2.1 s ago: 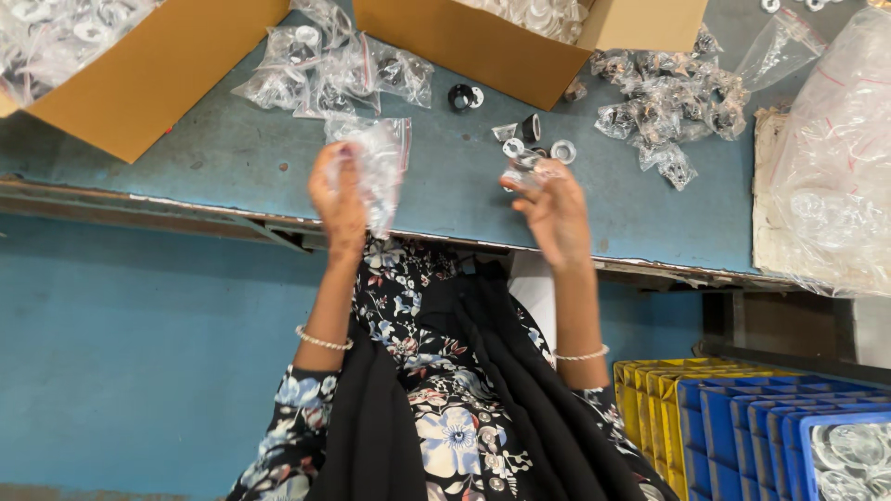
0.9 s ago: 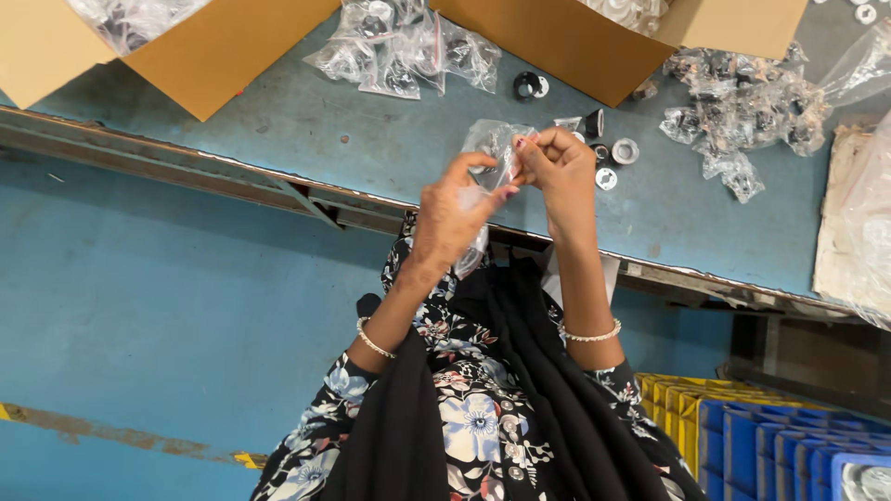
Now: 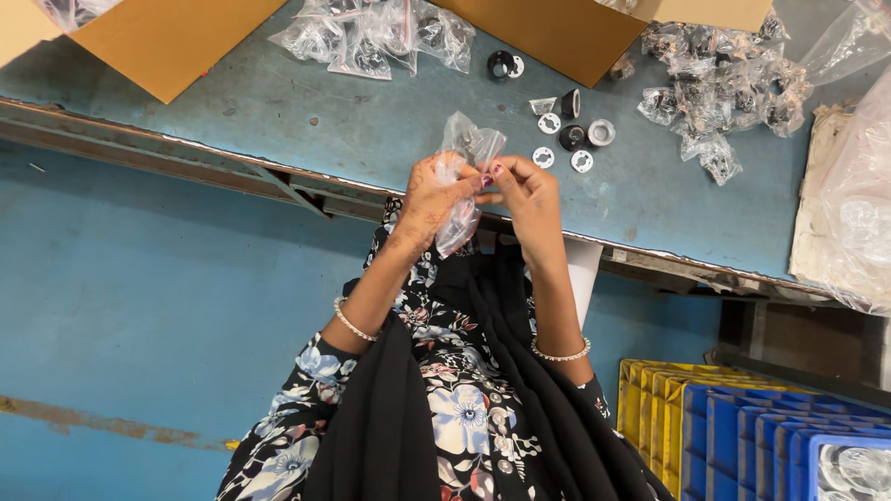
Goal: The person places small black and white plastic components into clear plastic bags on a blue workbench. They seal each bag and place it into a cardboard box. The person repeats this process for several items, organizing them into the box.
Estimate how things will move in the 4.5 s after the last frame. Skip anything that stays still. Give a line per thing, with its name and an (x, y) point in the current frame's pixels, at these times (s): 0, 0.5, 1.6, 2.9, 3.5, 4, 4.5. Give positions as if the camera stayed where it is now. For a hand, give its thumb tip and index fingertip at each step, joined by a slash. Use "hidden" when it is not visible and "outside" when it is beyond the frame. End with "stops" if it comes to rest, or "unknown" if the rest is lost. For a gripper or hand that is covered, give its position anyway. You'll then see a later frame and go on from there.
bunch of empty clear zip bags: (455, 220) (438, 191) (433, 164) (367, 115) (399, 132) (437, 158) (451, 168)
clear zip bag of parts: (472, 145) (474, 156) (499, 137) (379, 81) hidden hidden hidden
clear zip bag of parts: (443, 36) (443, 36) (443, 36) (443, 36) (472, 49) (485, 121) (425, 88)
left hand: (483, 179)/(476, 183) (456, 155)/(439, 154) (457, 117)/(457, 121) (339, 73)/(334, 53) (377, 76)/(375, 52) (447, 106)/(453, 99) (446, 116)/(444, 118)
right hand: (495, 167)/(483, 170) (499, 174)/(506, 178) (490, 165)/(489, 125) (470, 96)/(477, 60) (491, 38)/(490, 37) (511, 115)/(504, 120) (468, 107)/(466, 109)

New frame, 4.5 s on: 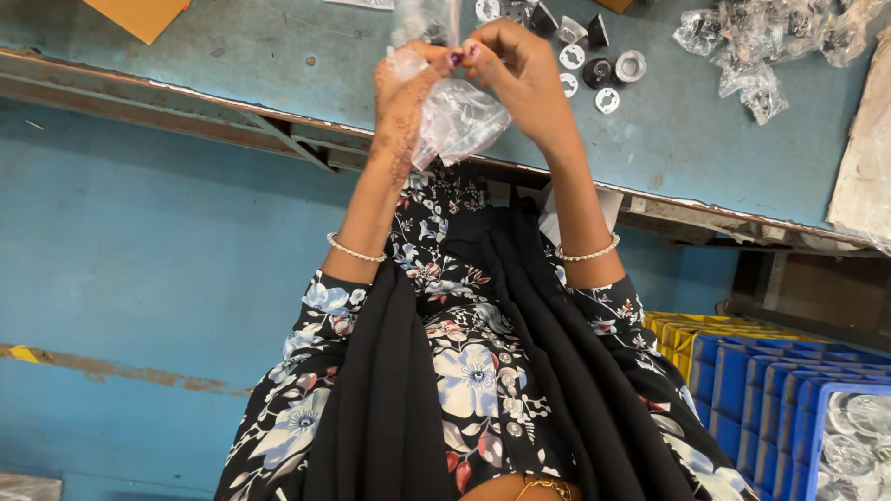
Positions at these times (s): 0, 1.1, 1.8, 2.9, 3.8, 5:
bunch of empty clear zip bags: (457, 120) (460, 102) (465, 103) (497, 123) (502, 134) (472, 108)
clear zip bag of parts: (426, 25) hidden hidden (492, 38) (501, 42) (522, 40)
left hand: (450, 60)/(448, 62) (456, 41)/(442, 47) (456, 42)/(445, 47) (516, 75)/(505, 71) (511, 88)/(508, 80) (467, 40)/(468, 30)
right hand: (474, 47)/(471, 50) (471, 144)/(468, 130) (468, 136)/(472, 121) (526, 64)/(518, 75) (531, 75)/(523, 85) (520, 75)/(528, 16)

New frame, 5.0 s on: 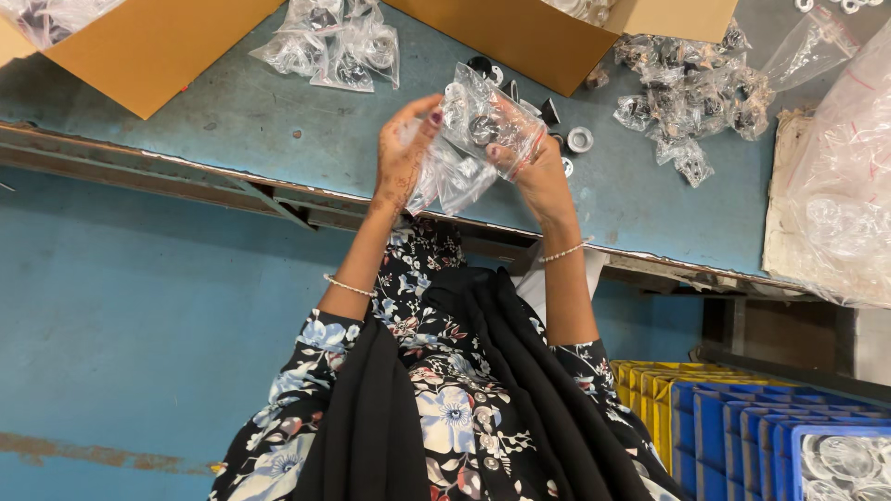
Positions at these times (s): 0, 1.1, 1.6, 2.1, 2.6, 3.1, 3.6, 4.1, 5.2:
bunch of empty clear zip bags: (445, 175) (442, 178) (434, 166) (423, 144) (424, 141) (425, 143) (422, 137) stops
clear zip bag of parts: (487, 122) (482, 142) (475, 144) (457, 122) (456, 127) (457, 131) hidden hidden hidden
small clear hardware packet: hidden hidden hidden (522, 120) (505, 77) (521, 74) (539, 81) hidden (649, 105)
left hand: (439, 119)/(441, 110) (449, 130)/(451, 129) (433, 117)/(425, 133) (386, 108)/(396, 120) (387, 107)/(400, 110) (389, 111)/(399, 110) (379, 111)/(385, 103) stops
right hand: (487, 151)/(492, 101) (466, 152)/(467, 128) (475, 141)/(470, 128) (526, 127)/(517, 119) (513, 85)/(517, 65) (514, 77)/(516, 49) (535, 62)/(519, 73) (489, 102)/(491, 92) (645, 88)/(643, 77)

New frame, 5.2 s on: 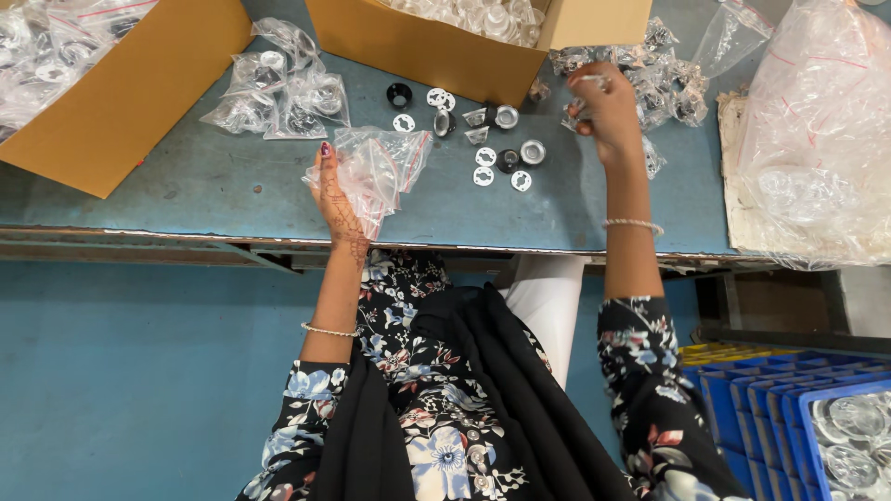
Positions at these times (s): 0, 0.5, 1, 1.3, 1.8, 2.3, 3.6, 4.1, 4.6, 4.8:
bunch of empty clear zip bags: (370, 170) (372, 178) (393, 194) (389, 215) (613, 289) (547, 284) (359, 192) (370, 189) stops
large plastic sack of zip bags: (814, 111) (814, 111) (814, 111) (814, 111) (814, 111) (814, 111) (814, 111) (813, 169) (831, 152) outside
plastic bag of clear lenses: (796, 198) (796, 198) (796, 198) (796, 198) (796, 198) (796, 198) (796, 198) (796, 198) (796, 198) (745, 145)
left hand: (325, 154)/(332, 140) (326, 158)/(333, 144) (353, 171)/(361, 180) (347, 180)/(381, 171) (580, 266)/(600, 259) (539, 261)/(565, 258) (363, 176)/(360, 194) (375, 174)/(369, 194) stops
right hand: (574, 85)/(572, 75) (585, 57)/(603, 29) (431, 191)/(432, 141) (387, 247)/(380, 195) (607, 277)/(589, 275) (551, 278)/(560, 258) unknown

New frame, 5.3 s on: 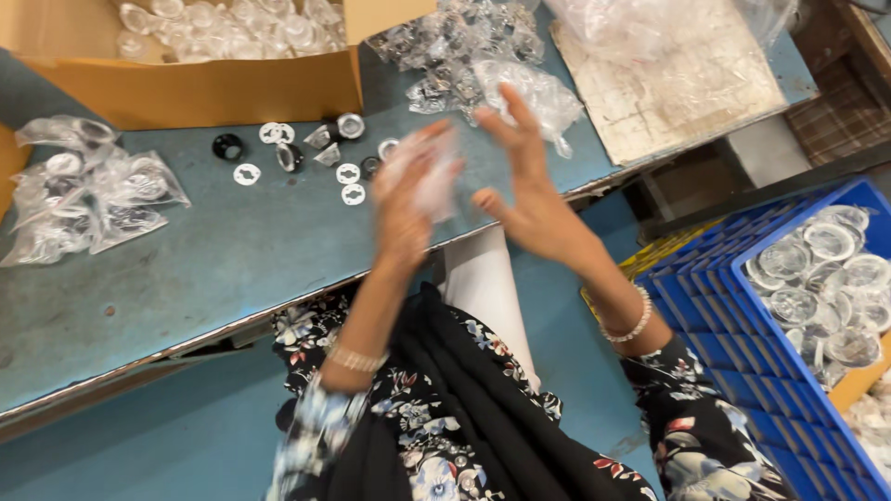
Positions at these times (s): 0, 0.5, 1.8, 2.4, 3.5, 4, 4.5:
large plastic sack of zip bags: (654, 21) (664, 2) (684, 13) (649, 20) outside outside outside
left hand: (425, 158)/(437, 136) (691, 17)/outside outside (618, 68)/outside outside unknown
right hand: (478, 190)/(493, 115) (710, 50)/(709, 30) outside (625, 84)/(622, 13) unknown

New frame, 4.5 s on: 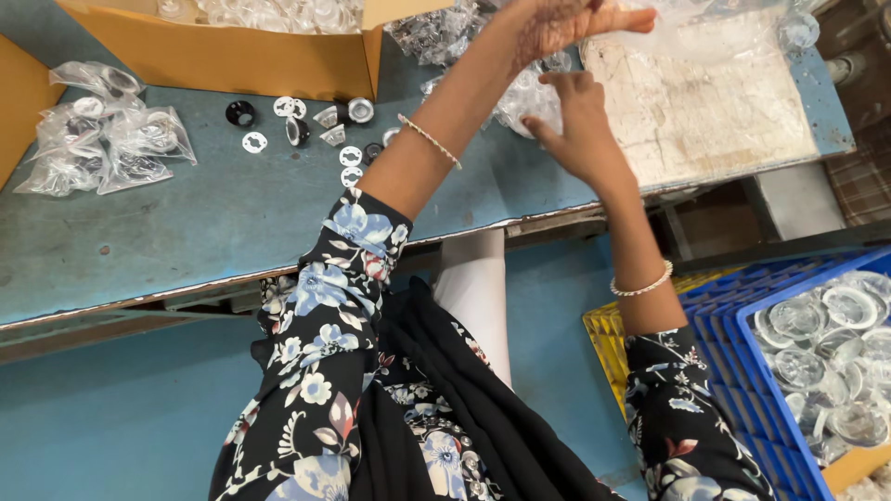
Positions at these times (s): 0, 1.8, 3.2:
large plastic sack of zip bags: (682, 17) (565, 421) (196, 284)
left hand: outside/(614, 2) (575, 309)/(582, 199) (202, 279)/(151, 301)
right hand: (526, 123)/(543, 77) (564, 299)/(625, 223) (217, 264)/(212, 241)

